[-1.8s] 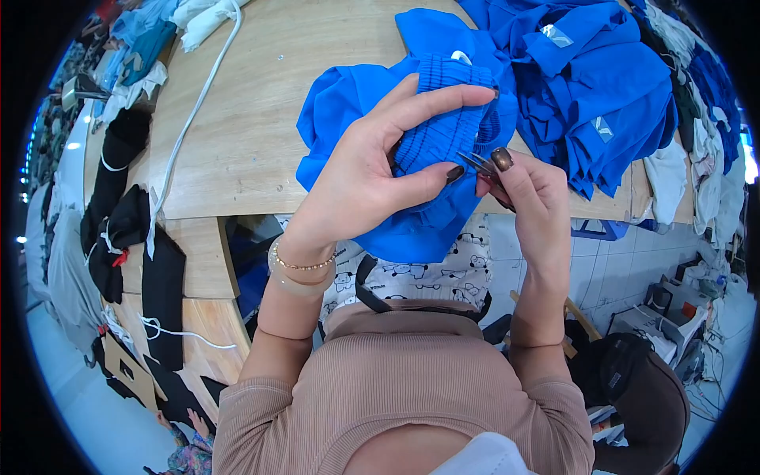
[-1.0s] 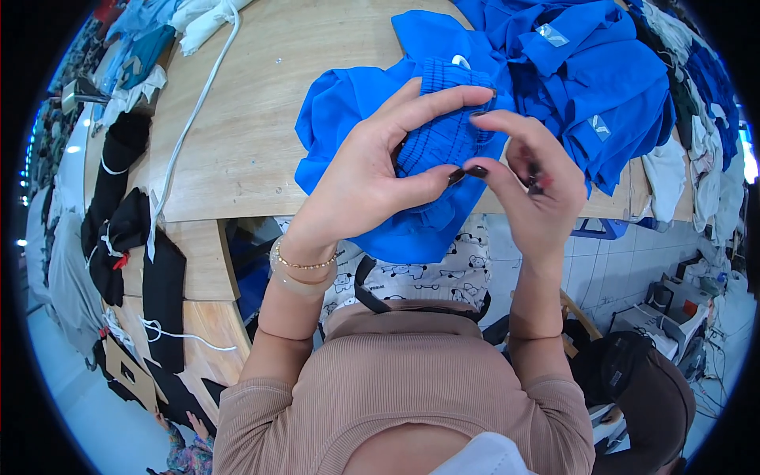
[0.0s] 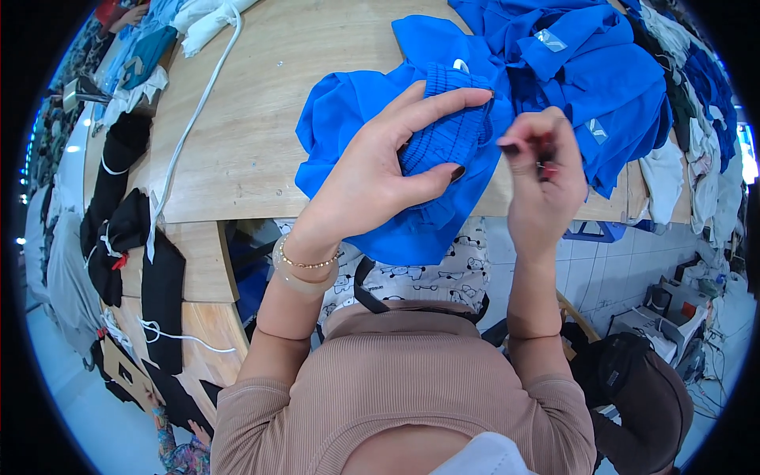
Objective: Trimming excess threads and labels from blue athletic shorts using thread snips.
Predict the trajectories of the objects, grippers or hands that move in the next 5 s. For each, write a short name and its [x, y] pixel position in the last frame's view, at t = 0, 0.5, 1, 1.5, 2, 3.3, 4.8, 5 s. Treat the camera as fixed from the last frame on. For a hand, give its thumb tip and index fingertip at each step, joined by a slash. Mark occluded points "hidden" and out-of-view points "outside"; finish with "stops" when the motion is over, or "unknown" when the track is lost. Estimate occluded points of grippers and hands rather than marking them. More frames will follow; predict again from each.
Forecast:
red-handled thread snips: [544, 158] [521, 159] [554, 139] [535, 113] [518, 151] [492, 163] [513, 165] [497, 168]
left hand: [444, 174]/[481, 104] [447, 175]/[483, 104] [452, 179]/[484, 106] [442, 195]/[468, 149] [430, 188]/[471, 127] [432, 191]/[477, 128] stops
right hand: [495, 139]/[510, 135] [488, 139]/[497, 131] [500, 124]/[499, 130] [487, 105]/[486, 117] [512, 153]/[514, 153] [497, 145]/[478, 171] [518, 143]/[496, 171] [504, 155]/[500, 182]

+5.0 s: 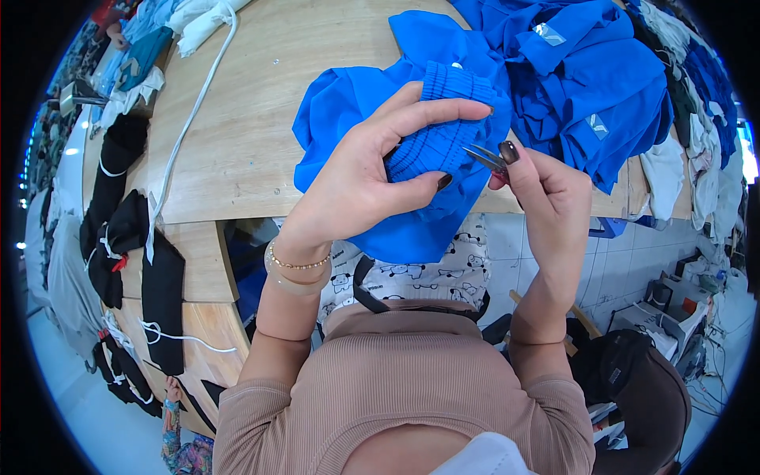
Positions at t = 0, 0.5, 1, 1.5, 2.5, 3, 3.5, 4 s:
red-handled thread snips: [496, 165] [494, 164] [512, 166] [494, 169] [494, 167] [490, 165] stops
right hand: [504, 152]/[500, 180] [498, 149]/[502, 180] [518, 149]/[501, 182] [496, 158]/[515, 191] [500, 149]/[490, 177] [493, 151]/[509, 184] [489, 151]/[480, 179] [494, 147]/[476, 178]

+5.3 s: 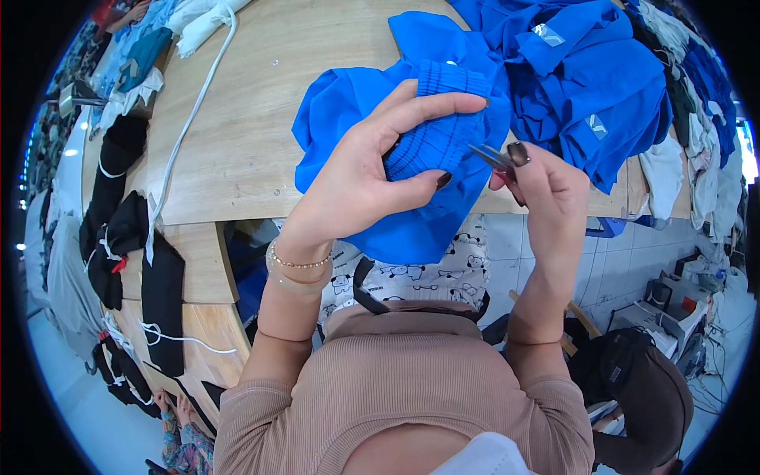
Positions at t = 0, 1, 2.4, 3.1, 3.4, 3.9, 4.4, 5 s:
red-handled thread snips: [501, 165] [489, 172] [489, 171] [478, 167] [476, 165] [489, 172] [484, 167] [489, 160]
left hand: [435, 181]/[480, 114] [438, 182]/[481, 112] [438, 179]/[480, 107] [435, 176]/[475, 108] [438, 177]/[476, 108] [437, 176]/[477, 96] [434, 178]/[479, 100] [435, 179]/[480, 102]
right hand: [508, 151]/[497, 181] [491, 155]/[489, 184] [493, 160]/[509, 190] [475, 151]/[476, 181] [476, 150]/[471, 181] [498, 155]/[493, 186] [486, 155]/[502, 187] [495, 140]/[483, 164]

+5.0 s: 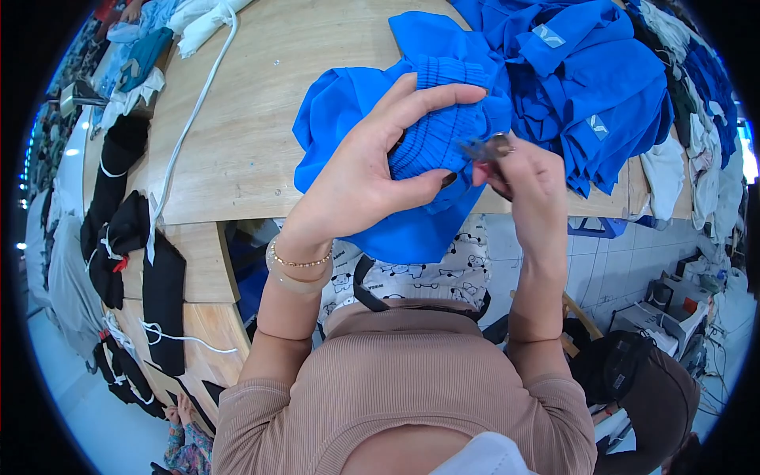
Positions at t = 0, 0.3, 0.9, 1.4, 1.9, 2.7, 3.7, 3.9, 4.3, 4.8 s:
red-handled thread snips: [488, 160] [520, 149] [524, 146] [533, 146] [534, 122] [511, 157] [493, 155] [485, 155] [492, 159] [495, 159]
left hand: [434, 179]/[479, 102] [439, 183]/[480, 107] [443, 187]/[487, 110] [441, 183]/[486, 107] [451, 185]/[471, 109] [440, 173]/[475, 99] stops
right hand: [494, 140]/[483, 164] [478, 144]/[490, 120] [491, 138]/[499, 123] [504, 131]/[510, 124] [488, 125]/[486, 128] [496, 164]/[501, 154] [501, 134]/[479, 156] [498, 133]/[476, 155] [508, 143]/[492, 156] [508, 143]/[493, 151]

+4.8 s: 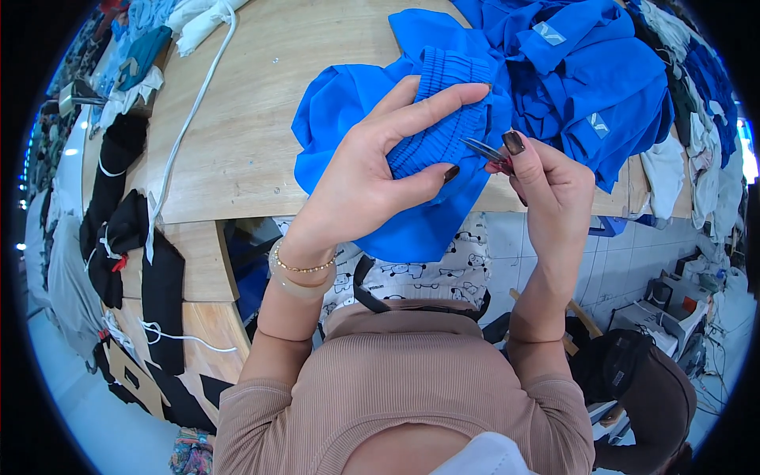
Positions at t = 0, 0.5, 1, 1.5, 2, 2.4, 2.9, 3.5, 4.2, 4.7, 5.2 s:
right hand: [509, 141]/[494, 149] [499, 135]/[478, 158] [503, 143]/[496, 164] [501, 139]/[491, 157] [503, 141]/[495, 160] [503, 141]/[498, 161] [495, 137]/[482, 152] [521, 139]/[498, 159] [508, 134]/[489, 155] [500, 146]/[496, 167] [497, 138]/[475, 159]

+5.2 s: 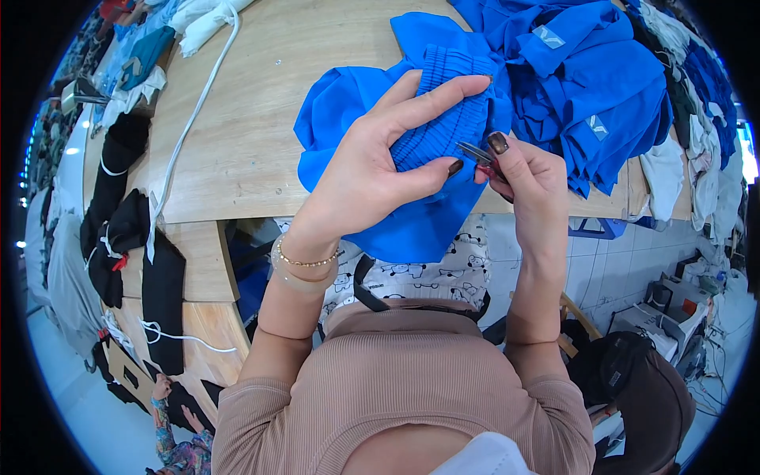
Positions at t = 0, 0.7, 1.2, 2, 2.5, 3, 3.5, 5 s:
red-handled thread snips: [487, 163] [489, 157] [492, 160] [494, 160] [539, 148] [559, 142] [577, 142] [527, 98]
left hand: [445, 167]/[482, 92] [446, 164]/[483, 87] [444, 168]/[480, 91] [442, 170]/[483, 94] [447, 172]/[485, 95] [450, 177]/[489, 109] [450, 176]/[487, 103] [448, 196]/[484, 141]
right hand: [495, 138]/[473, 160] [503, 139]/[488, 163] [503, 139]/[489, 166] [505, 140]/[489, 164] [496, 172]/[498, 140] [505, 136]/[517, 138] [521, 128]/[534, 129] [499, 86]/[499, 104]

